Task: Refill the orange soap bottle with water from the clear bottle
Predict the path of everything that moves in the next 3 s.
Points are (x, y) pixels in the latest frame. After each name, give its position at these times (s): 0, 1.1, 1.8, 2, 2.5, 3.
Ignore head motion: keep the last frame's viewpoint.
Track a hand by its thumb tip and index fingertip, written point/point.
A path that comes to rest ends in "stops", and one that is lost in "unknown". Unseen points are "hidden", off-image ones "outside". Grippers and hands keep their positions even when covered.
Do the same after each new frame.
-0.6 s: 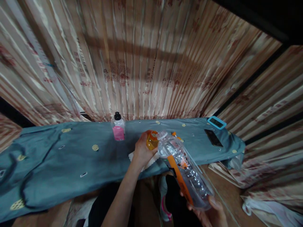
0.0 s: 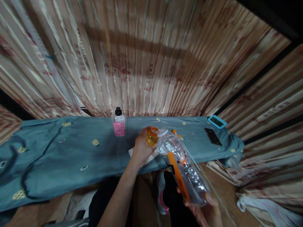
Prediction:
clear water bottle with orange label: (185, 168) (198, 178) (195, 178) (195, 178) (194, 179) (192, 179)
orange soap bottle: (151, 137) (159, 141) (155, 139) (154, 138) (153, 138) (151, 137)
left hand: (158, 143)/(153, 130) (163, 146)/(161, 133) (161, 144)/(157, 130) (161, 144)/(156, 130) (157, 144)/(156, 130) (159, 142)/(155, 130)
right hand: (205, 192)/(193, 179) (226, 211)/(207, 190) (224, 209)/(208, 193) (225, 210)/(211, 193) (226, 218)/(211, 195) (224, 222)/(210, 198)

